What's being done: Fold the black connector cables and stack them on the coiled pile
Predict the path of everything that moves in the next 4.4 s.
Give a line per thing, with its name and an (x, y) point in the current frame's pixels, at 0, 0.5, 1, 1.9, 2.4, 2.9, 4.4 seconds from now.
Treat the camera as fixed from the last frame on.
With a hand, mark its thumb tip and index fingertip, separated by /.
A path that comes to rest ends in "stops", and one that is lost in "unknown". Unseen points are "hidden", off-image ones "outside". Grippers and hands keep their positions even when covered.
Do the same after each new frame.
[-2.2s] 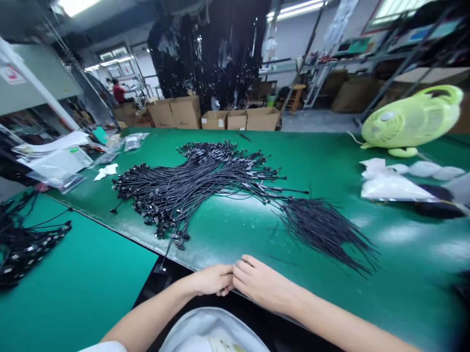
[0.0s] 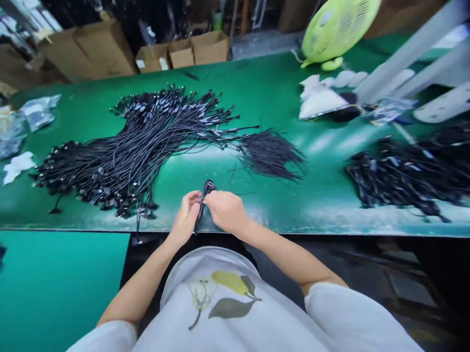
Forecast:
black connector cable: (203, 202) (202, 197) (205, 201) (216, 209) (261, 193) (398, 182) hidden
left hand: (202, 204)/(202, 199) (205, 198)/(209, 195) (205, 193)/(207, 205) (214, 205)/(218, 221) (198, 205)/(198, 200) unknown
right hand: (206, 199)/(207, 204) (215, 197)/(218, 201) (211, 196)/(210, 199) (219, 185)/(213, 191) (257, 186)/(252, 187) (394, 151)/(392, 157) unknown

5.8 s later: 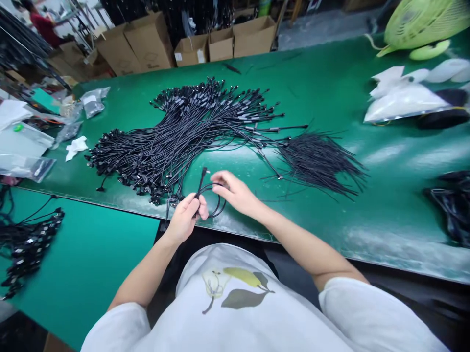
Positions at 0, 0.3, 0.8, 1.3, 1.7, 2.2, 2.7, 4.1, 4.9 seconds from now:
black connector cable: (209, 198) (210, 200) (210, 203) (222, 207) (223, 214) (219, 212) (212, 200) (206, 171) (221, 206)
left hand: (201, 200)/(206, 207) (197, 201)/(204, 210) (202, 206)/(210, 214) (224, 218)/(228, 219) (218, 213)/(230, 221) (224, 238)/(229, 212) (146, 206)/(150, 204) (179, 198)/(189, 195) (217, 210)/(222, 220)
right hand: (211, 188)/(214, 189) (219, 185)/(217, 194) (223, 183)/(221, 197) (211, 197)/(220, 193) (215, 184)/(214, 184) (223, 201)/(220, 187) (259, 205)/(252, 209) (270, 206)/(268, 207) (230, 193)/(229, 202)

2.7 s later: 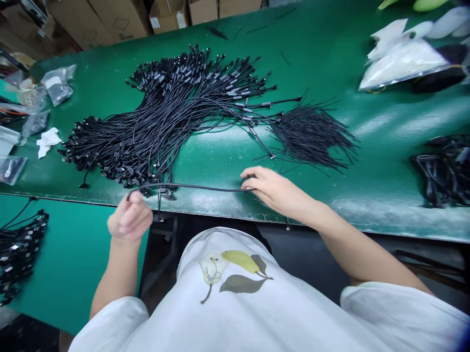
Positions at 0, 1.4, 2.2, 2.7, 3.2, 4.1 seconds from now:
black connector cable: (202, 188) (194, 157) (213, 192) (227, 203) (226, 200) (225, 197)
left hand: (129, 201)/(134, 198) (166, 188)/(176, 184) (209, 197)/(215, 206) (227, 208)/(231, 221) (224, 205)/(220, 218) (221, 206)/(220, 215)
right hand: (252, 188)/(245, 193) (263, 188)/(261, 189) (221, 179)/(220, 187) (237, 168)/(219, 177) (236, 181)/(225, 177) (327, 151)/(313, 151)

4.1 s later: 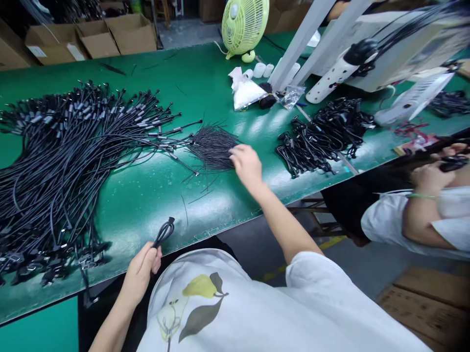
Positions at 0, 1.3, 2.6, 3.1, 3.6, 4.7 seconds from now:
black connector cable: (162, 235) (167, 224) (151, 219) (151, 220) (167, 213) hidden
black twist tie: hidden (164, 233) (150, 218) (152, 221) hidden hidden
left hand: (159, 248)/(163, 257) (169, 230)/(177, 219) (146, 242)/(161, 240) (147, 238)/(151, 224) (179, 234)/(169, 209) (197, 199)/(203, 194)
right hand: (227, 163)/(221, 164) (186, 232)/(185, 237) (154, 220)/(160, 226) (156, 219)/(161, 225) (164, 222)/(166, 222) (186, 158)/(185, 155)

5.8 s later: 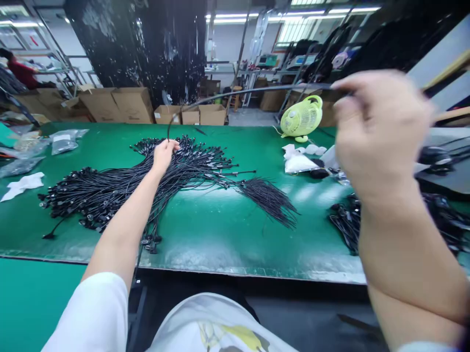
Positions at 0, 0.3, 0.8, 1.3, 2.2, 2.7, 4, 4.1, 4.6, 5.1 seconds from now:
black connector cable: (235, 93) (214, 118) (222, 142) (233, 176) (188, 197) (213, 224) (221, 247) (223, 249) (221, 264) (226, 267)
left hand: (177, 143)/(182, 147) (164, 133)/(170, 139) (163, 130)/(168, 136) (167, 185)/(171, 193) (161, 195)/(172, 191) (217, 237)/(221, 238) (219, 246)/(226, 261) (225, 251)/(228, 263) (224, 266)/(217, 276) (222, 268)/(218, 277)
right hand: (328, 117)/(320, 107) (276, 163)/(272, 158) (279, 161)/(270, 155) (300, 176)/(293, 185) (252, 204)/(246, 202) (224, 243)/(226, 247) (215, 221)/(214, 226) (216, 218)/(214, 226) (222, 273)/(222, 267) (232, 253)/(234, 254)

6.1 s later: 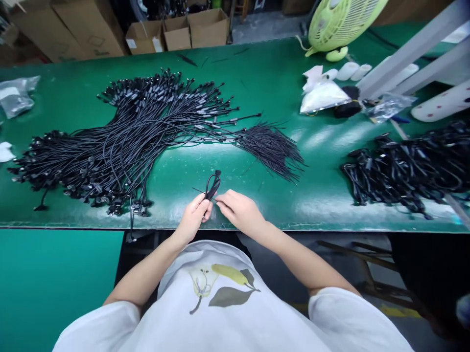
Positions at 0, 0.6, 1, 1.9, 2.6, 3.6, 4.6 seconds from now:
black connector cable: (211, 191) (200, 223) (201, 189) (194, 202) (204, 190) (205, 204) (202, 193)
black twist tie: (205, 194) hidden hidden (193, 199) (203, 196) hidden hidden
left hand: (211, 200)/(216, 199) (213, 213)/(208, 217) (203, 191)/(206, 193) (185, 193)/(193, 209) (203, 199)/(206, 191) (208, 195)/(211, 202) (200, 196)/(206, 198)
right hand: (218, 205)/(216, 205) (212, 217)/(212, 213) (205, 190)/(206, 195) (198, 202)/(200, 208) (207, 193)/(209, 200) (210, 188)/(201, 185) (199, 198)/(193, 195)

